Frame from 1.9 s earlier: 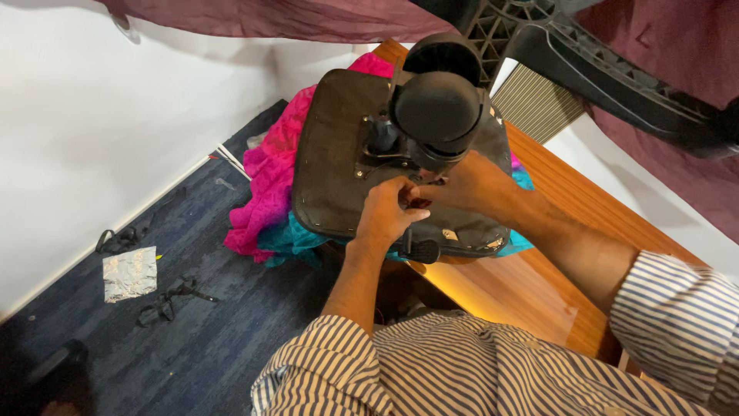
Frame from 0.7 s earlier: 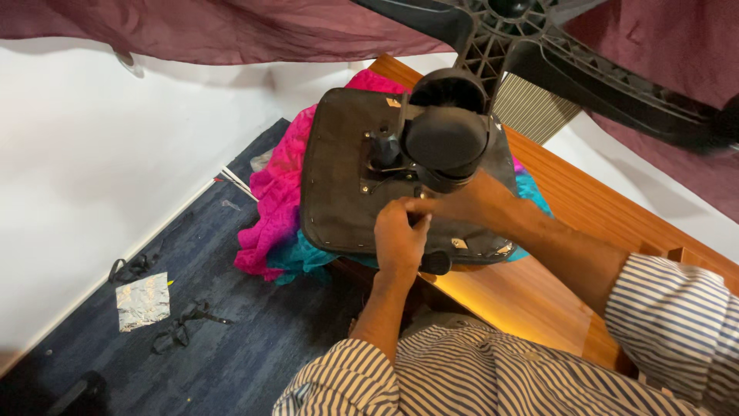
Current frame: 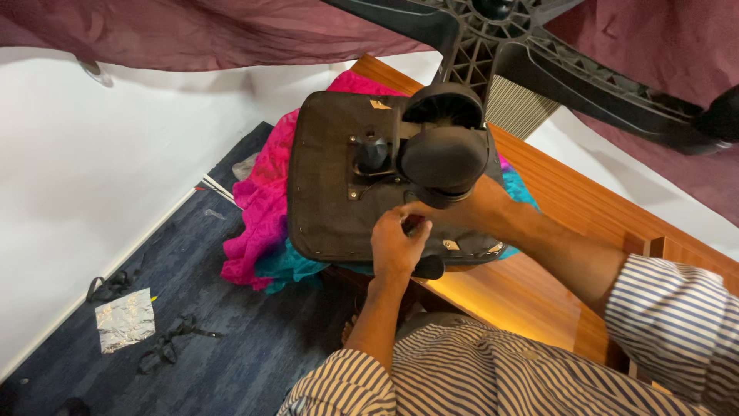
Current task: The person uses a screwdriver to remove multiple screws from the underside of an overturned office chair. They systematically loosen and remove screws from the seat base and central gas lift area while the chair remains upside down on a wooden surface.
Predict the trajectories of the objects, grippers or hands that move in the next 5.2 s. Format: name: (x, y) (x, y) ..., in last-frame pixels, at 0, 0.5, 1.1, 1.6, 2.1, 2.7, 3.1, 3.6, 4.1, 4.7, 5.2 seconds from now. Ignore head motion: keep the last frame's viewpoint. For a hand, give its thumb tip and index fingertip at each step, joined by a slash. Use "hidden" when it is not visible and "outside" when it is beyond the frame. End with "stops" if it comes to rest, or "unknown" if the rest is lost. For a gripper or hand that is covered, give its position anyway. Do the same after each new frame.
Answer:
dark red-handled screwdriver: (410, 223) (413, 219) (419, 210) (419, 211) (418, 218) (416, 209) (414, 211) (414, 216) (420, 220) (413, 225) (414, 222)
left hand: (423, 222)/(413, 216) (428, 220)/(416, 218) (426, 220)/(416, 208) (426, 217)/(417, 204) (430, 223)/(419, 207) (424, 219)/(413, 204) (424, 218)/(413, 200) (421, 222)/(412, 208) (427, 225)/(418, 213) (424, 230)/(407, 238) (418, 229)/(407, 239)
right hand: (415, 215)/(426, 202) (412, 205)/(421, 198) (422, 222)/(411, 196) (424, 215)/(413, 199) (414, 214)/(414, 207) (421, 214)/(419, 188) (414, 220)/(409, 192) (416, 222)/(407, 206) (426, 210)/(429, 201) (415, 220)/(419, 217) (421, 219)/(427, 215)

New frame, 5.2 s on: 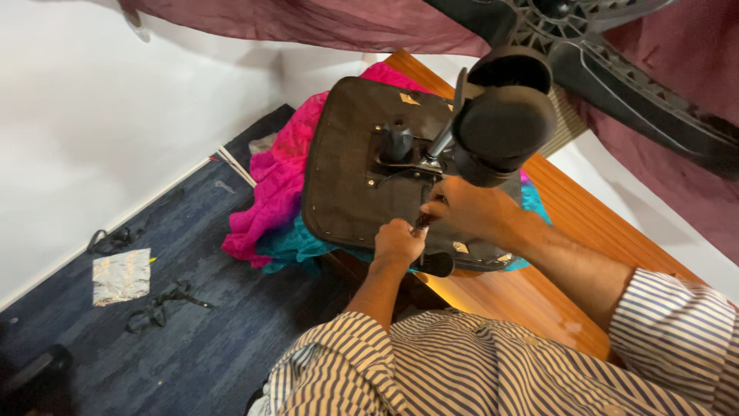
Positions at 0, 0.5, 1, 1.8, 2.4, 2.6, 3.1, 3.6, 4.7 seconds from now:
dark red-handled screwdriver: (424, 218) (421, 208) (425, 210) (436, 209) (426, 210) (433, 206) (427, 213) (424, 211) (430, 209)
left hand: (427, 228)/(413, 237) (441, 220)/(424, 205) (440, 221)/(428, 201) (443, 223)/(435, 201) (442, 224)/(428, 202) (445, 223)/(434, 199) (446, 221)/(432, 200) (437, 213)/(425, 204) (442, 220)/(422, 184)
right hand: (434, 215)/(440, 213) (431, 199)/(436, 186) (436, 207)/(431, 193) (441, 214)/(430, 198) (438, 209)/(437, 197) (435, 214)/(425, 188) (439, 205)/(440, 199) (430, 202)/(442, 203) (432, 208)/(429, 195)

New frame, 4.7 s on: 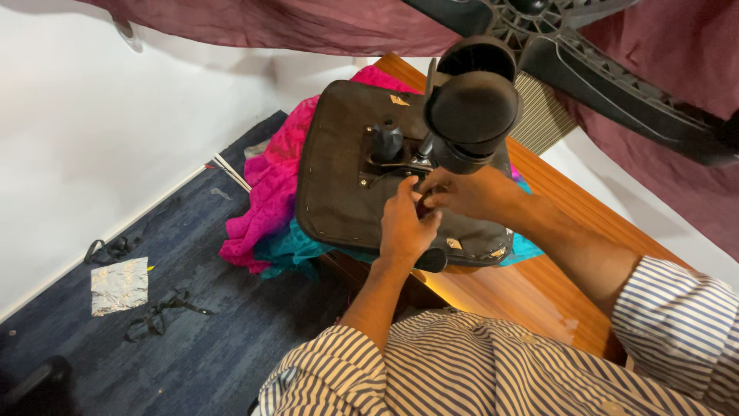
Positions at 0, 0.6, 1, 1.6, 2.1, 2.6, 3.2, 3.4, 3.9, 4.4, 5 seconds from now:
dark red-handled screwdriver: (423, 205) (421, 196) (424, 202) (416, 221) (414, 223) (416, 224) (411, 228) (410, 228) (410, 232) (466, 220) (501, 242)
left hand: (435, 215)/(415, 181) (429, 210)/(415, 180) (428, 213)/(418, 205) (421, 230)/(411, 221) (412, 234)/(402, 240) (411, 239)/(404, 240) (409, 240)/(401, 238) (407, 242)/(401, 239) (411, 240)/(402, 243) (441, 227)/(431, 218) (455, 262)/(450, 253)
right hand: (424, 204)/(421, 190) (421, 206)/(422, 188) (422, 209)/(425, 185) (423, 227)/(417, 218) (417, 211)/(439, 206) (435, 231)/(415, 216) (407, 218)/(433, 228) (423, 236)/(408, 220) (408, 218)/(429, 219) (474, 225)/(469, 215) (505, 243)/(505, 232)

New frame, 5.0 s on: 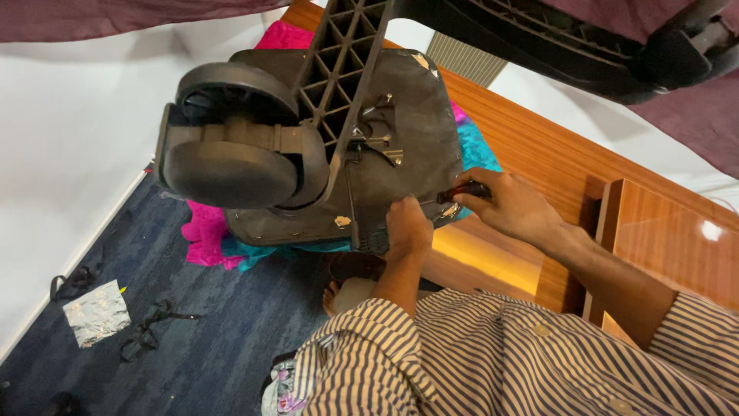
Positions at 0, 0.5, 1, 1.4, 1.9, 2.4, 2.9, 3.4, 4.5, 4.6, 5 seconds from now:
dark red-handled screwdriver: (460, 192) (437, 193) (414, 204) (411, 191) (415, 199) (421, 192) (490, 202) (493, 204) (485, 194) (488, 193) (490, 183)
left hand: (420, 219)/(414, 210) (417, 218)/(399, 198) (414, 219)/(397, 198) (415, 218)/(394, 194) (402, 207)/(405, 209) (408, 204)/(405, 208) (451, 220)/(448, 206) (452, 226)/(454, 209) (475, 209)/(478, 188) (482, 208)/(482, 192) (491, 205)/(484, 180)
right hand: (458, 199)/(458, 186) (438, 202)/(438, 189) (433, 217)/(419, 202) (412, 181)/(429, 185) (426, 211)/(430, 195) (416, 180)/(438, 196) (501, 208)/(499, 197) (503, 207)/(502, 201) (496, 205)/(481, 189) (494, 199)/(488, 178) (489, 192)/(480, 171)

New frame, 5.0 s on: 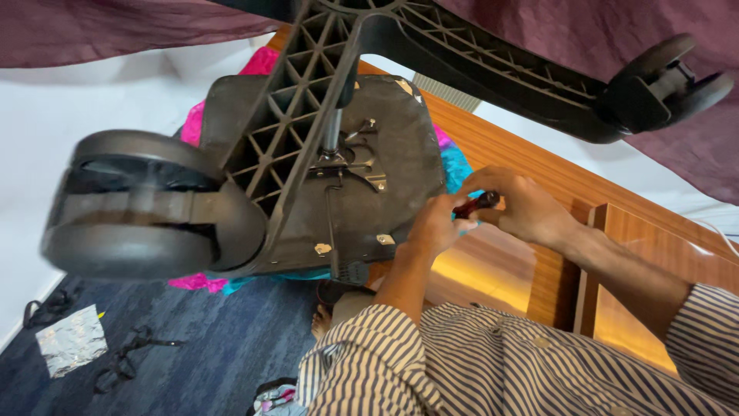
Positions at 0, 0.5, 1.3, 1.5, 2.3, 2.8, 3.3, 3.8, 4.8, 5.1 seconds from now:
dark red-handled screwdriver: (473, 205) (466, 203) (474, 204) (471, 209) (457, 206) (469, 206) stops
right hand: (471, 216)/(462, 195) (471, 202)/(474, 195) (475, 208)/(468, 198) (473, 201)/(477, 192) (477, 205)/(472, 194) (479, 205)/(468, 193) (472, 208)/(469, 191) stops

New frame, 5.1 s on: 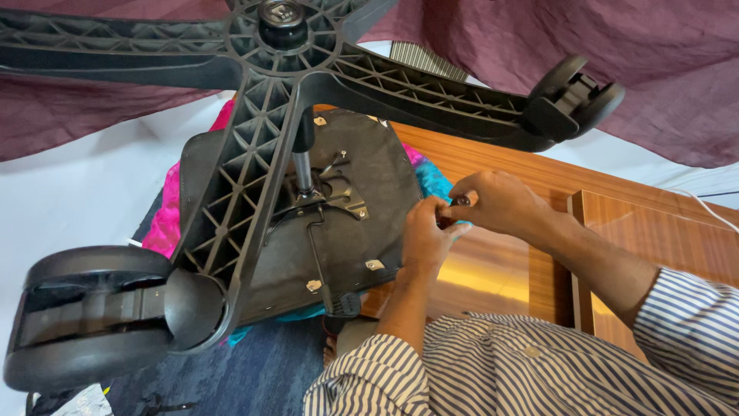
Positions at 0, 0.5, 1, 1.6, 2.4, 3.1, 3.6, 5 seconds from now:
right hand: (454, 215)/(454, 200) (457, 214)/(460, 205) (475, 214)/(451, 209) (460, 219)/(451, 204) (455, 211)/(460, 204) (456, 220)/(453, 206) (453, 210)/(471, 205) (461, 225)/(450, 212)

